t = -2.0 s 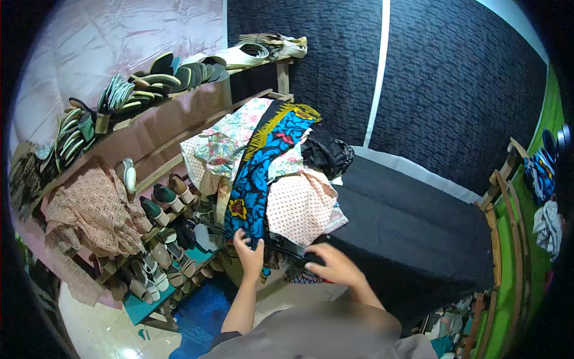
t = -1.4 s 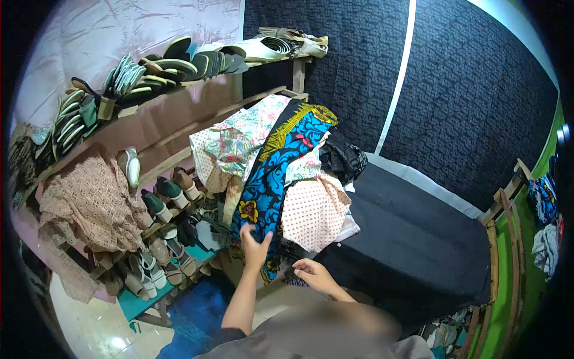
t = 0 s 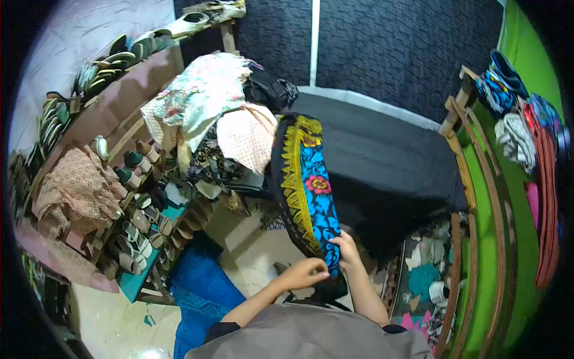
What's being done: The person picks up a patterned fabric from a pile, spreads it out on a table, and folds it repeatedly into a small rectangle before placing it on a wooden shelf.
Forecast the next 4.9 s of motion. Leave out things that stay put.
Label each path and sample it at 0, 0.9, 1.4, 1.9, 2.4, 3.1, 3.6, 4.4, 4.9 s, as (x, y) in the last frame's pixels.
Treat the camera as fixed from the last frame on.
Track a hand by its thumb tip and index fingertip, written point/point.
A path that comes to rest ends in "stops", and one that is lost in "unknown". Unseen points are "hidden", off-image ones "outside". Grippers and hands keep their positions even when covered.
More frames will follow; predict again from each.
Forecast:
blue, yellow and black patterned fabric: (307, 193) (334, 220) (358, 237) (349, 234) (348, 242) (336, 257) (326, 249) (326, 244) (332, 236)
left hand: (327, 276)/(325, 272) (308, 195)/(308, 193) (343, 274)/(350, 247) (341, 276)/(329, 267) (347, 250)/(344, 246) (334, 252)/(339, 258) (224, 187)/(226, 191) (154, 177)/(160, 178) (133, 161)/(139, 148)
right hand: (331, 240)/(327, 230) (351, 289)/(349, 281) (363, 252)/(366, 233) (346, 253)/(347, 254) (350, 263)/(350, 254) (343, 270)/(351, 249) (430, 216)/(425, 221) (489, 205)/(484, 206) (502, 205)/(496, 198)

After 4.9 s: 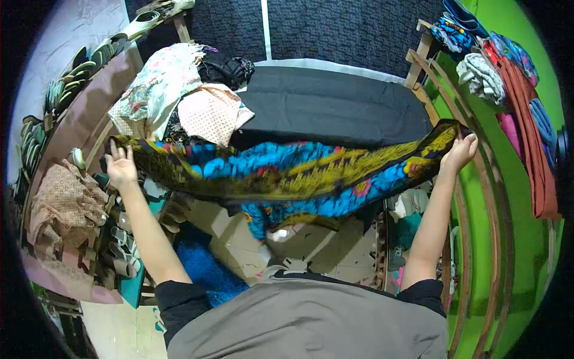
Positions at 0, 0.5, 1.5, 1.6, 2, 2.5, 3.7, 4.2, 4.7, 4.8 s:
blue, yellow and black patterned fabric: (291, 181) (284, 214) (294, 231) (286, 227) (272, 229) (283, 229) (297, 175) (295, 216) (311, 208) (301, 217)
left hand: (105, 155)/(109, 143) (113, 196)/(120, 190) (309, 188)/(311, 185) (279, 177)/(283, 170) (189, 194)/(175, 192) (277, 213)/(284, 200) (159, 122)/(157, 117) (219, 144)/(206, 126) (294, 190)/(306, 192) (278, 182)/(296, 183)
right hand: (474, 135)/(467, 129) (467, 172)/(465, 167) (306, 216)/(306, 203) (301, 224)/(301, 216) (326, 209)/(326, 203) (315, 216)/(314, 207) (425, 156)/(419, 144) (381, 175)/(375, 173) (351, 180)/(355, 161) (343, 197)/(352, 168)

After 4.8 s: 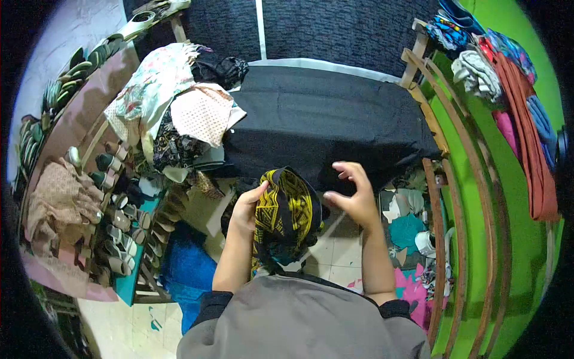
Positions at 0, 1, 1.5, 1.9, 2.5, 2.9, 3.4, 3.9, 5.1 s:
blue, yellow and black patterned fabric: (285, 215) (282, 233) (288, 244) (283, 222) (252, 244) (249, 239) (242, 239) (265, 245) (275, 221)
left hand: (263, 181)/(281, 182) (216, 209)/(214, 195) (227, 206)/(234, 210) (183, 224)/(191, 229) (288, 237)/(292, 235) (284, 228)/(291, 229) (272, 227)/(284, 231) (264, 206)/(268, 216) (173, 175)/(175, 175)
right hand: (329, 196)/(337, 167) (403, 185)/(403, 181) (381, 196)/(380, 201) (393, 227)/(388, 234) (300, 240)/(303, 238) (303, 237)/(307, 236) (280, 243)/(277, 232) (277, 251)/(270, 231) (408, 197)/(406, 177)

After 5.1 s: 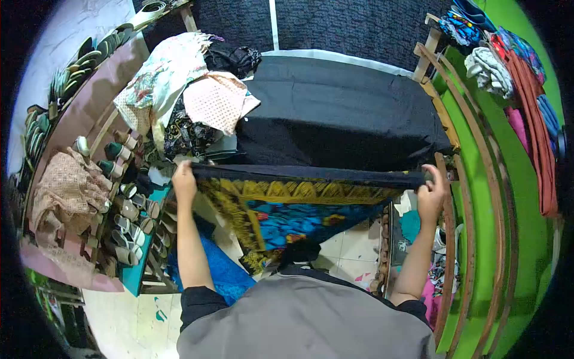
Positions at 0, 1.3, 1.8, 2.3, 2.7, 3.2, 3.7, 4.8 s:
blue, yellow and black patterned fabric: (291, 208) (273, 215) (278, 223) (278, 223) (270, 222) (268, 221) (273, 222) (279, 218)
left hand: (186, 161)/(188, 162) (314, 215)/(315, 210) (326, 216)/(323, 211) (332, 224)/(332, 214) (326, 216)/(323, 209) (320, 223)/(322, 214) (321, 214)/(319, 202) (320, 227)/(322, 219)
right hand: (423, 188)/(423, 168) (318, 209)/(319, 204) (334, 215)/(334, 214) (341, 206)/(342, 201) (327, 202)/(327, 198) (327, 203)/(327, 199) (321, 205)/(322, 202) (342, 187)/(342, 184)

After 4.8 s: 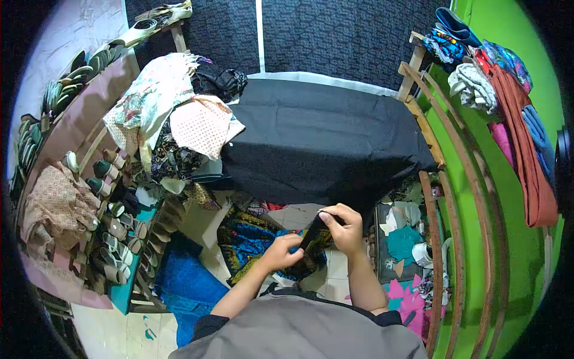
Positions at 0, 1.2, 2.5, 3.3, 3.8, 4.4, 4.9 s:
blue, yellow and black patterned fabric: (262, 244) (316, 243) (287, 248) (283, 254) (283, 236) (276, 240) (269, 253)
left hand: (303, 252)/(305, 244) (294, 281)/(287, 276) (200, 206)/(190, 211) (282, 235)/(274, 231) (255, 236)/(254, 232) (269, 237)/(264, 234) (270, 223)/(263, 218)
right hand: (322, 215)/(322, 212) (490, 163)/(485, 160) (450, 202)/(448, 200) (303, 219)/(301, 210) (320, 198)/(320, 190) (305, 199)/(305, 190) (287, 219)/(284, 210)

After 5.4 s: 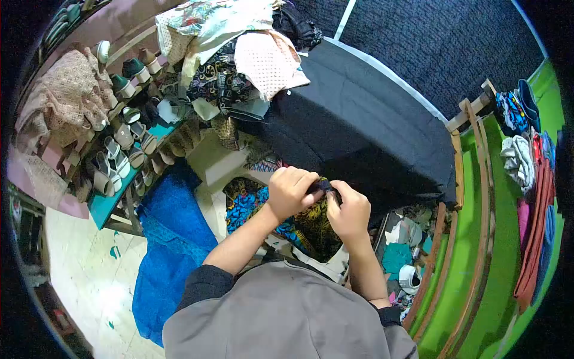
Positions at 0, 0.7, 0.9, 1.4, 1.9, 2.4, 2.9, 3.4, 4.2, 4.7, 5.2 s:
blue, yellow and black patterned fabric: (300, 224) (304, 222) (299, 225) (314, 208) (351, 208) (362, 227) (343, 224) (349, 213) (339, 215) (343, 217) (337, 206)
left hand: (319, 190)/(315, 180) (293, 199)/(294, 194) (307, 198)/(302, 189) (260, 193)/(259, 187) (266, 185)/(265, 181) (349, 214)/(346, 198) (320, 206)/(323, 202) (325, 227)/(323, 215) (311, 206)/(310, 204) (303, 222)/(299, 218) (293, 214)/(291, 210)
right hand: (330, 192)/(332, 185) (340, 189)/(342, 183) (332, 192)/(333, 185) (391, 185)/(393, 179) (462, 203)/(465, 195) (397, 199)/(397, 194) (397, 208)/(398, 198) (410, 187)/(411, 178) (403, 188)/(405, 181) (401, 188)/(403, 181) (410, 173)/(411, 167)

